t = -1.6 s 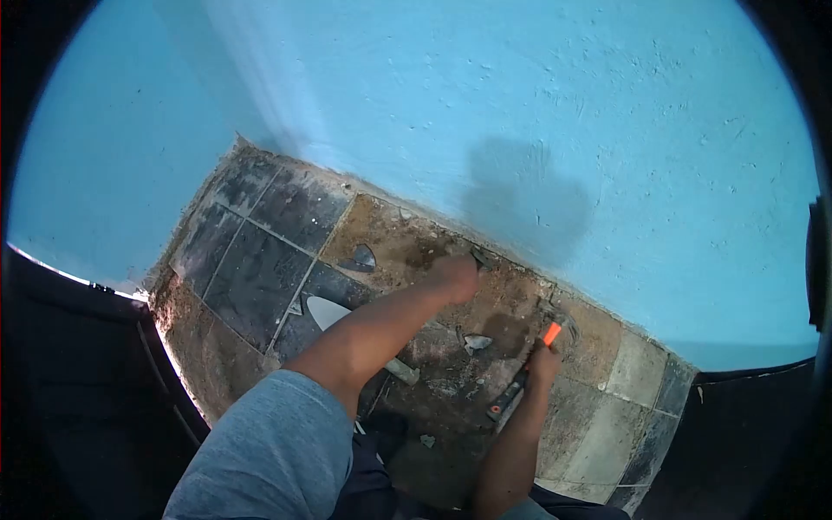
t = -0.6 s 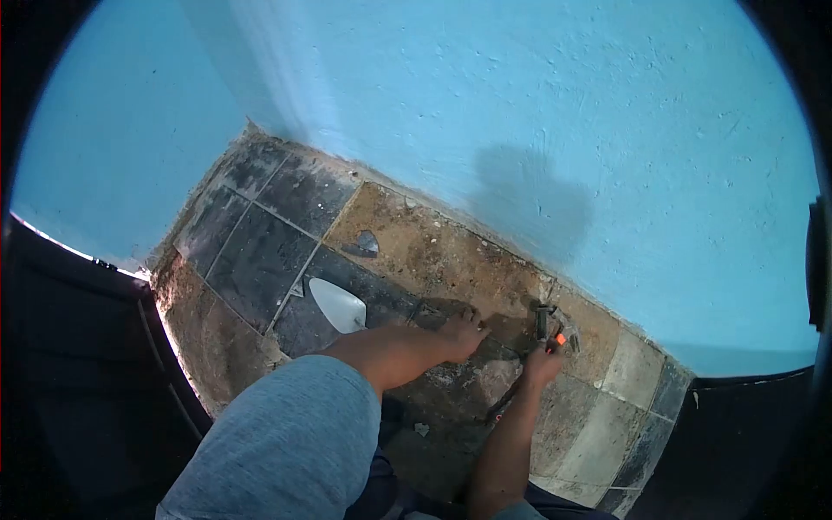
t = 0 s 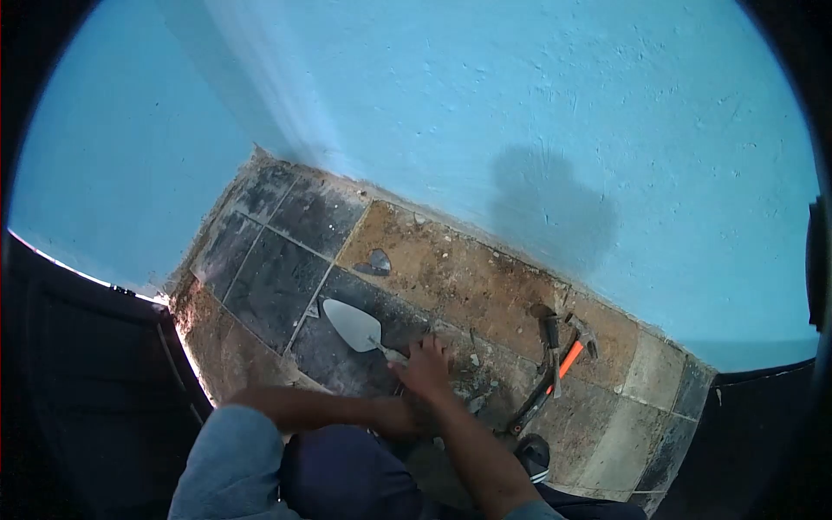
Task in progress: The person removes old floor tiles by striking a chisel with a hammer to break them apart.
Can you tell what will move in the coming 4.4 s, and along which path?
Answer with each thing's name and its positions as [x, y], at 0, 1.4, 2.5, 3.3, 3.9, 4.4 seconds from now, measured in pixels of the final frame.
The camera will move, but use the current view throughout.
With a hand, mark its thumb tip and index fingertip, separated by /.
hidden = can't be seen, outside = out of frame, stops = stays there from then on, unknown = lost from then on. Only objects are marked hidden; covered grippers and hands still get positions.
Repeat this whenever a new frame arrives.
pointed steel trowel with pale handle: [368, 337] [435, 239] [441, 234] [413, 244] [394, 267] [390, 263]
left hand: [413, 432]/[429, 430] [429, 439]/[441, 430] [428, 442]/[442, 429] [427, 441]/[442, 429] [427, 439]/[443, 429] [420, 423]/[429, 412]
right hand: [396, 364]/[412, 348] [474, 285]/[470, 261] [476, 277]/[473, 254] [453, 293]/[453, 271] [421, 296]/[429, 294] [423, 287]/[428, 292]

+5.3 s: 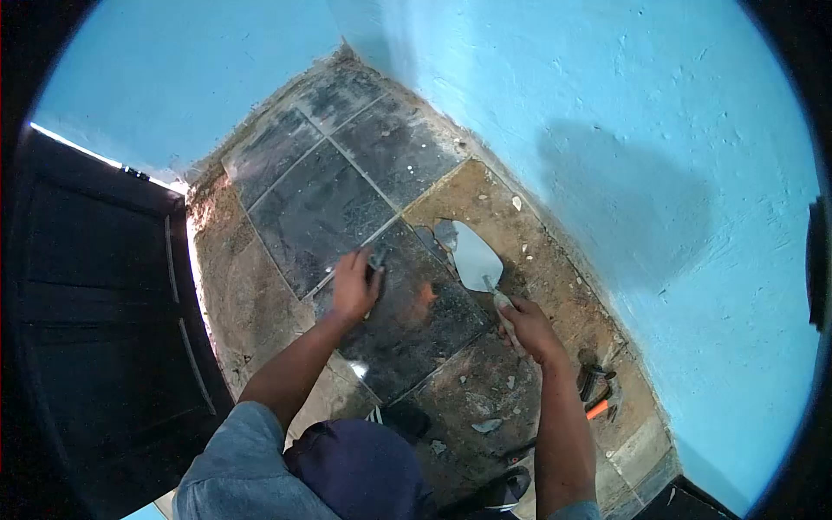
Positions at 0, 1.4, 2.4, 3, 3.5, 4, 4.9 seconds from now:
steel chisel with black hand guard: [588, 390] [588, 390] [588, 390] [588, 390] [588, 390] [588, 390] [558, 400]
pointed steel trowel with pale handle: [485, 276] [494, 276] [264, 429] [552, 299] [567, 301] [627, 410] [625, 398]
dark rounded tile shard: [445, 235] [493, 247] hidden hidden hidden hidden hidden
small triangular tile shard: [376, 260] [484, 225] hidden hidden hidden hidden hidden
left hand: [381, 272]/[372, 248] [486, 269]/[481, 235] [392, 459]/[386, 431] [398, 448]/[395, 424] [434, 376]/[440, 342] [474, 467]/[498, 448] [547, 403]/[558, 399]
right hand: [502, 306]/[497, 305] [507, 305]/[499, 307] [303, 458]/[303, 437] [565, 352]/[577, 322] [590, 358]/[586, 333] [611, 453]/[624, 432] [605, 443]/[620, 426]

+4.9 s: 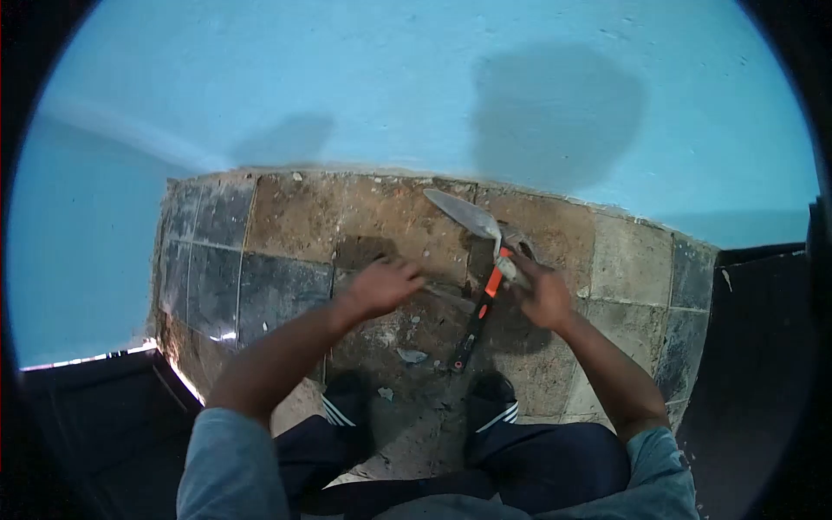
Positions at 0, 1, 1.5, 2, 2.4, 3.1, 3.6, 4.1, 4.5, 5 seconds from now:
steel chisel with black hand guard: [419, 283] [243, 222] [267, 201] [247, 227] [283, 238] [321, 242] [329, 227] [276, 238] [251, 291] [303, 307]
pointed steel trowel with pale handle: [486, 229] [442, 282] [404, 365] [413, 418] [430, 327] [438, 386] [444, 287] [392, 418] [393, 328] [519, 357]
left hand: [403, 293]/[415, 283] [250, 229]/[242, 234] [272, 207]/[265, 215] [256, 234]/[250, 240] [287, 242]/[282, 250] [328, 249]/[326, 260] [335, 233]/[327, 244] [283, 246]/[279, 259] [254, 305]/[260, 312] [302, 315]/[311, 314]
right hand: [512, 287]/[515, 259] [478, 329]/[469, 307] [464, 384]/[440, 367] [464, 403]/[447, 400] [469, 372]/[456, 350] [483, 409]/[472, 392] [471, 337]/[467, 314] [446, 427]/[425, 419] [435, 374]/[425, 354] [511, 422]/[520, 404]

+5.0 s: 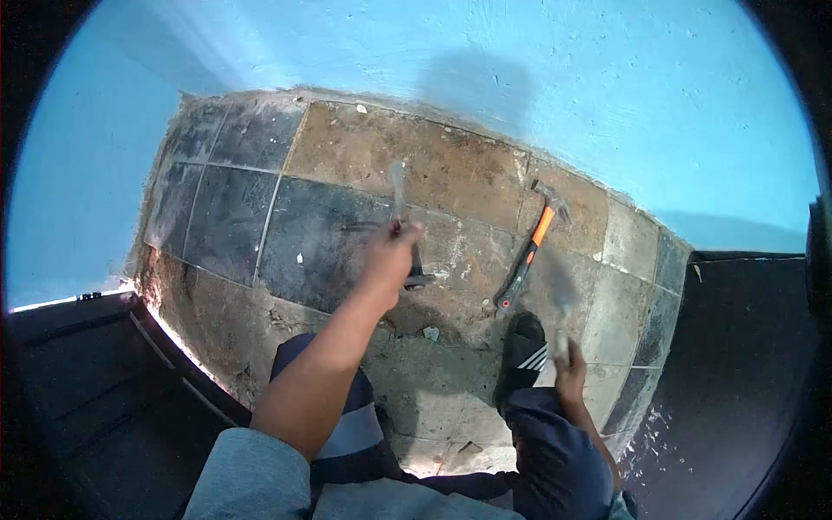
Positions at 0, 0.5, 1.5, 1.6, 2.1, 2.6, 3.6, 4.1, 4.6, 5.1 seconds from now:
claw hammer with orange and black handle: [533, 246] [533, 246] [525, 245] [525, 242] [530, 241] [513, 292] [488, 306] [504, 309] [487, 307] [521, 315]
steel chisel with black hand guard: [402, 224] [464, 308] [434, 284] [441, 267] [456, 249] [443, 224] stops
pointed steel trowel with pale handle: [562, 296] [596, 329] stops
left hand: [418, 227]/[415, 231] [472, 289]/[480, 297] [433, 295]/[437, 270] [444, 280]/[449, 254] [461, 259]/[471, 238] [455, 238]/[463, 218] [454, 238]/[465, 223] [457, 237]/[463, 226] [453, 233]/[462, 222] [462, 229]/[468, 222]
right hand: [557, 352]/[562, 338] [599, 369]/[606, 366] [513, 268]/[526, 263] [505, 271]/[524, 262] [513, 268]/[523, 256] [509, 305]/[505, 305] [487, 309]/[487, 302] [518, 286]/[510, 290] [500, 292]/[494, 299] [537, 293]/[528, 301]

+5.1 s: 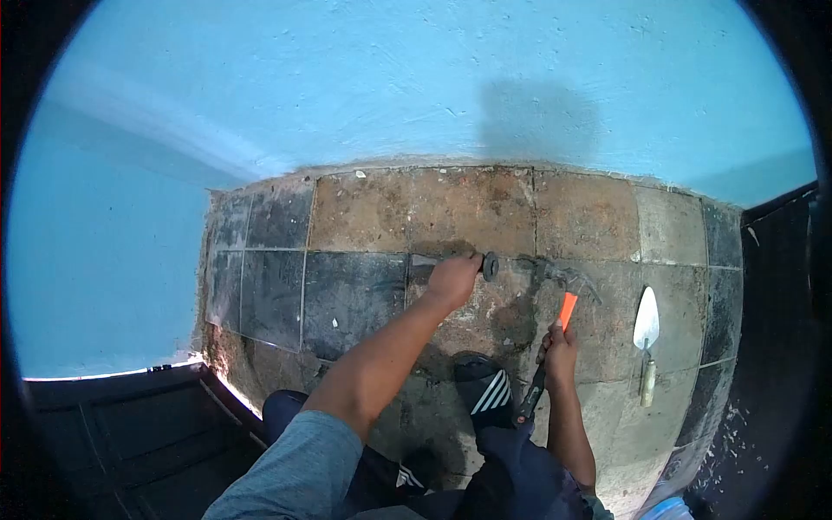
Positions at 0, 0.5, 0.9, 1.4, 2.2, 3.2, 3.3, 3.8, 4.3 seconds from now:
claw hammer with orange and black handle: [554, 343] [560, 332] [598, 327] [502, 345] [546, 352] [561, 335] [604, 326] [538, 354] [556, 354]
steel chisel with black hand guard: [452, 266] [451, 262] [450, 256] [399, 271] [450, 291] [447, 278] [447, 278] [448, 280] [448, 293]
left hand: [467, 271]/[474, 262] [465, 265]/[472, 257] [465, 261]/[470, 254] [415, 280]/[421, 270] [462, 301]/[470, 287] [463, 289]/[461, 279] [464, 287]/[463, 278] [461, 289]/[465, 281] [462, 302]/[464, 292]
right hand: [559, 320]/[551, 330] [569, 314]/[558, 322] [616, 304]/[603, 310] [497, 327]/[497, 335] [543, 334]/[539, 345] [569, 312]/[556, 322] [619, 308]/[601, 314] [538, 335]/[526, 344] [559, 335]/[550, 349]

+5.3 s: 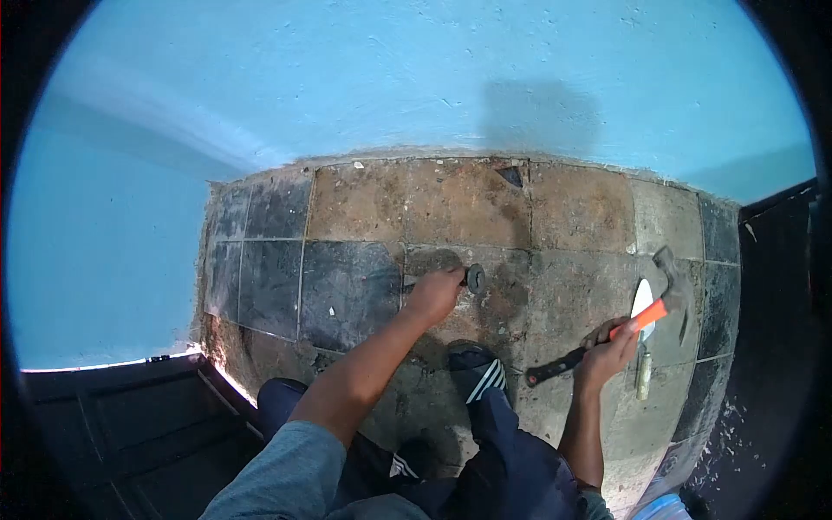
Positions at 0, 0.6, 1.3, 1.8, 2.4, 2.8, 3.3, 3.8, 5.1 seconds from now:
claw hammer with orange and black handle: [616, 335] [542, 358] [517, 347] [626, 337] [540, 356] [548, 350] [570, 338] [602, 405] [571, 380]
steel chisel with black hand guard: [443, 281] [446, 306] [441, 291] [442, 288] [446, 305] [442, 287] [446, 317] [438, 325] [448, 321]
left hand: [459, 289]/[460, 279] [463, 316]/[467, 307] [457, 300]/[458, 290] [458, 297]/[459, 288] [459, 317]/[465, 305] [453, 292]/[461, 277] [455, 334]/[465, 316] [456, 335]/[461, 326] [469, 331]/[470, 313]
right hand: [627, 320]/[607, 325] [542, 340]/[535, 353] [520, 328]/[522, 334] [649, 323]/[629, 326] [540, 339]/[534, 347] [547, 329]/[541, 341] [573, 315]/[564, 331] [604, 395]/[593, 410] [561, 362]/[561, 367]

